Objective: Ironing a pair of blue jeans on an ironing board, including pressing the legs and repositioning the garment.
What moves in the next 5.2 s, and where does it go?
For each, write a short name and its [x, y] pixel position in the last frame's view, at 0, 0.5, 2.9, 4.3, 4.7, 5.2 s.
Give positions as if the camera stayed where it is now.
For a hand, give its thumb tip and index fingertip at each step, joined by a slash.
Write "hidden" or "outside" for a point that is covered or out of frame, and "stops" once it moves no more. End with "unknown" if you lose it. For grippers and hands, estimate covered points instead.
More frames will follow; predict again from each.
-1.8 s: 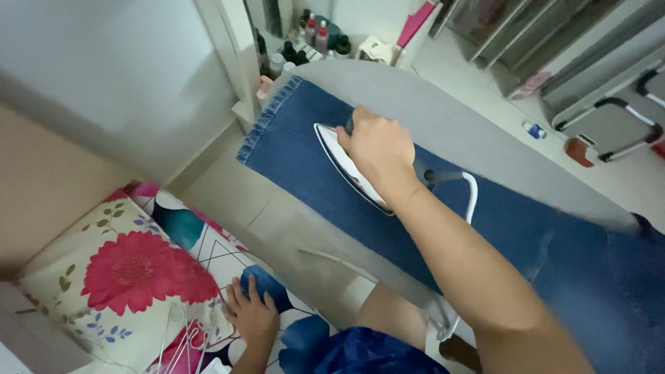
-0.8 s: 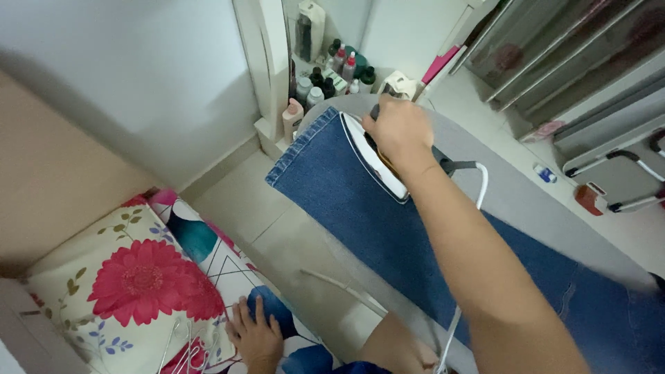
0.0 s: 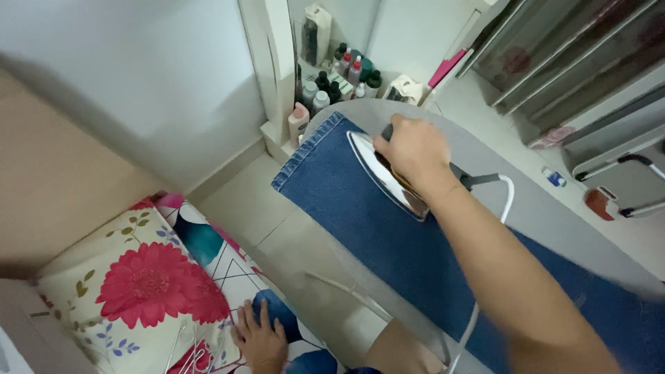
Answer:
grey and silver clothes iron: [401, 176] [412, 182] [557, 343] [517, 292] [492, 287] [472, 262]
right hand: [376, 136]/[399, 142] [389, 141]/[412, 150] [579, 290]/[584, 298] [529, 236]/[533, 243] [503, 229]/[510, 238] [486, 210]/[495, 217]

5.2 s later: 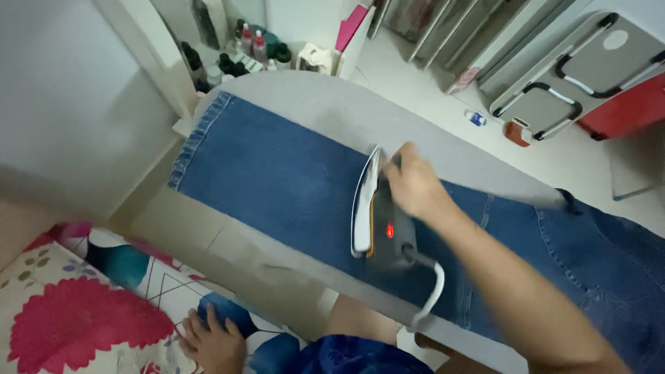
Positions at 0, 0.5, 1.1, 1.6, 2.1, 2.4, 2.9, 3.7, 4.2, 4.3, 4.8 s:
grey and silver clothes iron: [383, 215] [351, 219] [315, 196] [280, 183] [242, 171] [237, 155] [234, 153] [202, 232] [282, 174] [283, 163] [317, 182]
right hand: [384, 163]/[396, 168] [352, 161]/[363, 169] [317, 135]/[331, 140] [277, 120]/[293, 125] [226, 101]/[252, 89] [232, 85]/[256, 71] [230, 82]/[250, 74] [177, 167]/[204, 142] [255, 111]/[272, 110] [254, 105]/[269, 102] [311, 129]/[325, 120]

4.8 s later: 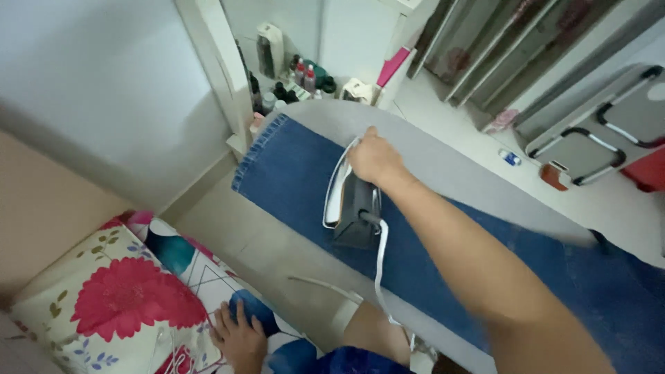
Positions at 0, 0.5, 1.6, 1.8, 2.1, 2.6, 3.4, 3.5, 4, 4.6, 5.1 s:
grey and silver clothes iron: [353, 197] [450, 258] [474, 268] [469, 275] [468, 259] [484, 221] [394, 175] [399, 178] [355, 156] [339, 155] [332, 147]
left hand: [254, 315]/[237, 302] [247, 303]/[235, 288] [437, 233]/[433, 204] [421, 223]/[416, 195] [403, 211]/[398, 183] [366, 179]/[357, 156] [318, 154]/[300, 130] [316, 154]/[298, 129] [281, 149]/[273, 131] [271, 152]/[272, 134] [273, 152]/[273, 135]
right hand: [354, 150]/[366, 144] [467, 204]/[488, 192] [495, 225]/[504, 223] [486, 230]/[493, 224] [479, 212]/[487, 209] [481, 204]/[478, 181] [362, 159]/[380, 154] [364, 161]/[382, 156] [322, 139]/[338, 136] [307, 128]/[323, 134] [306, 114]/[320, 112]

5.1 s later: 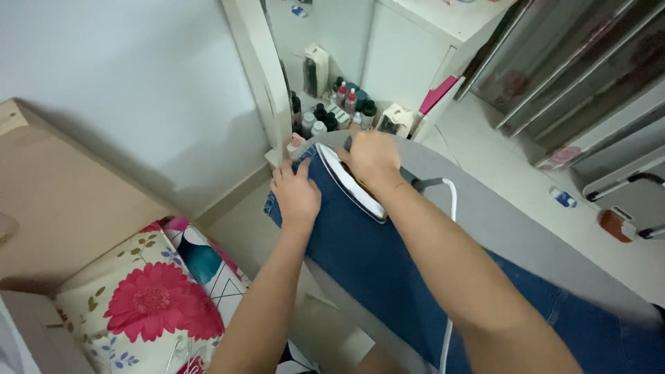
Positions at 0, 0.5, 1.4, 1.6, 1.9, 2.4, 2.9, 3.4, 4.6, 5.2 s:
grey and silver clothes iron: [364, 182] [351, 174] [374, 188] [388, 201] [416, 228] [494, 290] [548, 344] outside outside outside
blue jeans: [457, 286] [457, 286] [457, 286] [457, 286] [457, 286] [457, 286] [457, 286] [483, 338] [499, 343] [538, 361]
left hand: [305, 179]/[307, 162] [301, 179]/[295, 165] [322, 175]/[321, 157] [322, 176]/[320, 158] [330, 174]/[322, 157] [337, 175]/[328, 155] [346, 165]/[351, 161] [350, 163]/[347, 161] [333, 150]/[330, 153] [493, 305]/[508, 275]
right hand: [341, 147]/[356, 145] [323, 147]/[331, 143] [354, 153]/[360, 153] [365, 171]/[376, 173] [393, 196]/[408, 190] [475, 250]/[501, 238] [539, 299]/[567, 292] [574, 345]/[603, 360] outside [598, 328]/[609, 326]

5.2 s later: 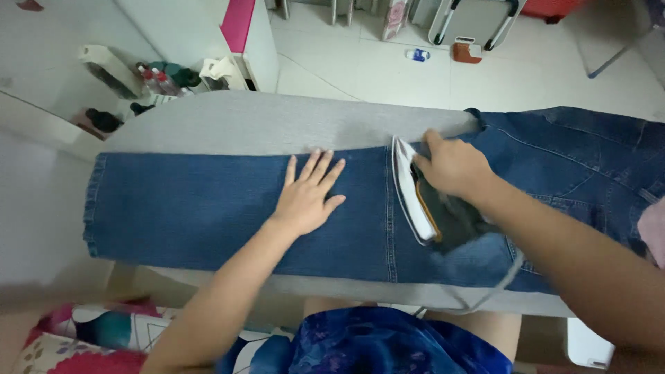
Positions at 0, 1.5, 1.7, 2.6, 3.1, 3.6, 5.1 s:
grey and silver clothes iron: [436, 199] [257, 202] [193, 216] [153, 235] [157, 230] [169, 211] [158, 204]
blue jeans: [393, 213] [336, 203] [316, 198] [283, 201] [286, 201] [291, 200] [294, 200]
left hand: [340, 194]/[342, 162] [90, 234]/[92, 234] [98, 238]/[93, 235] [94, 246]/[90, 238] [89, 249]/[86, 240] stops
right hand: [419, 158]/[430, 150] [224, 205]/[221, 192] [155, 224]/[151, 208] [112, 237]/[108, 227] [112, 224]/[108, 208] [118, 205]/[123, 188] [126, 146]/[143, 147]

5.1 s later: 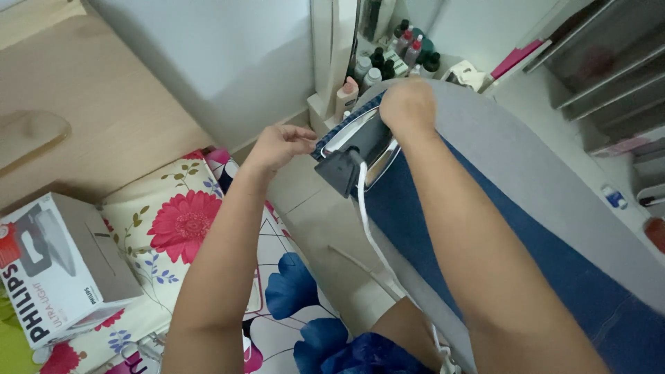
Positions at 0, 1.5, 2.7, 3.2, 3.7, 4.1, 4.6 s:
grey and silver clothes iron: [363, 148] [376, 152] [403, 208] [428, 245] [637, 367] outside [611, 354]
blue jeans: [494, 255] [510, 279] [510, 279] [510, 279] [517, 297] [520, 298] [541, 286]
left hand: [315, 147]/[316, 136] [310, 145]/[309, 134] [391, 160]/[398, 130] [390, 157]/[394, 130] [421, 142]/[433, 135] [422, 124]/[429, 128] [405, 130]/[398, 99]
right hand: [392, 89]/[398, 100] [403, 103]/[408, 109] [435, 153]/[436, 145] [452, 202]/[452, 198] outside outside [655, 338]/[649, 315]

